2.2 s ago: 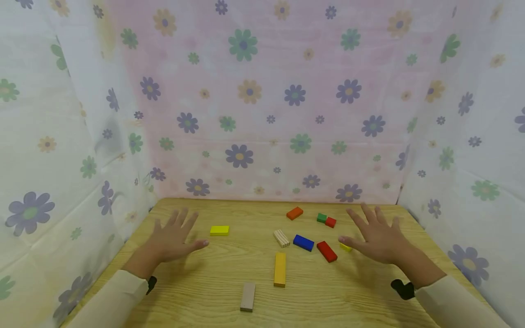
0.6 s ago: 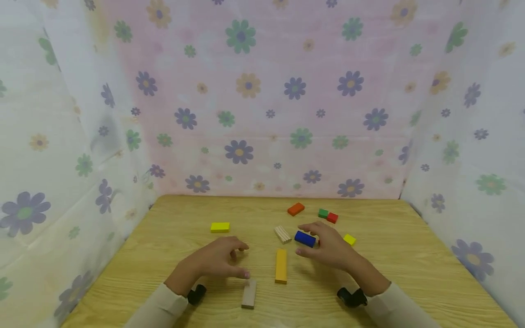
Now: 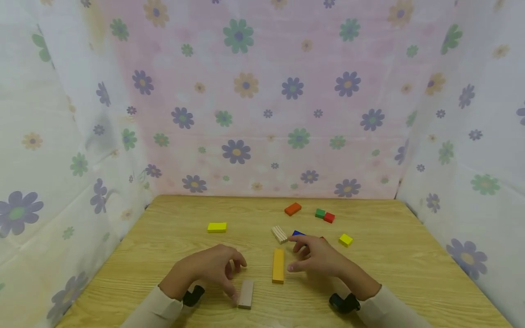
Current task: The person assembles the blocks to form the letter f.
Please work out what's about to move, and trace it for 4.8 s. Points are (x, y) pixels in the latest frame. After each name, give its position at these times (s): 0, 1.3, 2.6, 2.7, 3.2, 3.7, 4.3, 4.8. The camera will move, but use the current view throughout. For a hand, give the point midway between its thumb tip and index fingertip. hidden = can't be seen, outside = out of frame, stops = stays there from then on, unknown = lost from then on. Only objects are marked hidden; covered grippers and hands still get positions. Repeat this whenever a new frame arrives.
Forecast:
plain tan wooden block: (246, 294) (246, 294) (247, 293) (248, 291) (250, 287) (254, 286) (257, 286) (259, 284)
long orange-yellow block: (278, 266) (278, 266) (277, 265) (279, 264) (280, 260) (273, 256) (267, 256) (265, 255)
left hand: (248, 283) (245, 295) (248, 297) (248, 295) (252, 291) (255, 290) stops
right hand: (292, 253) (284, 263) (284, 267) (285, 266) (286, 262) (280, 258) (274, 257) (272, 257)

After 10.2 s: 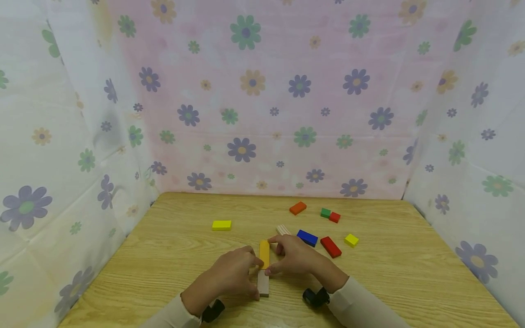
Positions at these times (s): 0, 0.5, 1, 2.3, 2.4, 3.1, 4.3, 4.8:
right hand: (271, 257) (271, 257) (271, 257) (284, 222) (285, 223) (286, 229) (293, 233) (292, 236)

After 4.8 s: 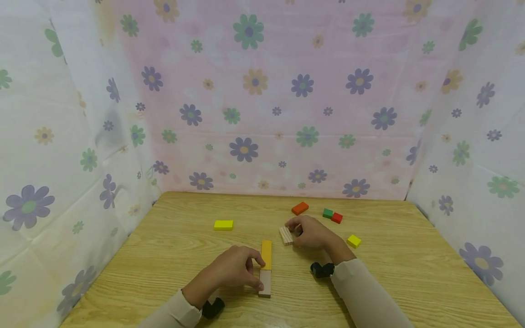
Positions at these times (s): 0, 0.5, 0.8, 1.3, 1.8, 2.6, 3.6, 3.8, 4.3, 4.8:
striped pale wooden block: (285, 234) (286, 233) (284, 232) (281, 229) (275, 229) (271, 231) stops
right hand: (294, 236) (294, 235) (292, 232) (288, 230) (283, 231) (279, 234) stops

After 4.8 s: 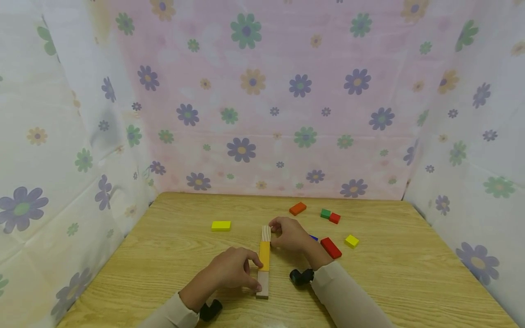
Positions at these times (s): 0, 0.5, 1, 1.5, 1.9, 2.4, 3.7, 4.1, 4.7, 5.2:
right hand: (275, 236) (274, 237) (273, 237) (273, 236) (275, 232) (270, 237) (271, 244) (270, 243) (275, 247) (275, 247)

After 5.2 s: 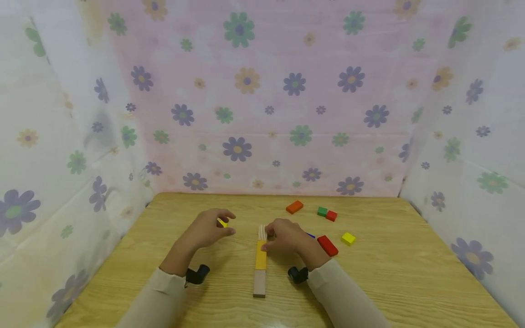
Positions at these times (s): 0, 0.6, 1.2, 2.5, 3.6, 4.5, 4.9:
bright yellow rectangular block: (222, 223) (222, 223) (218, 225) (225, 225) (237, 225) (244, 228) (247, 228)
left hand: (240, 227) (222, 216) (220, 227) (225, 227) (236, 227) (245, 229) (247, 230)

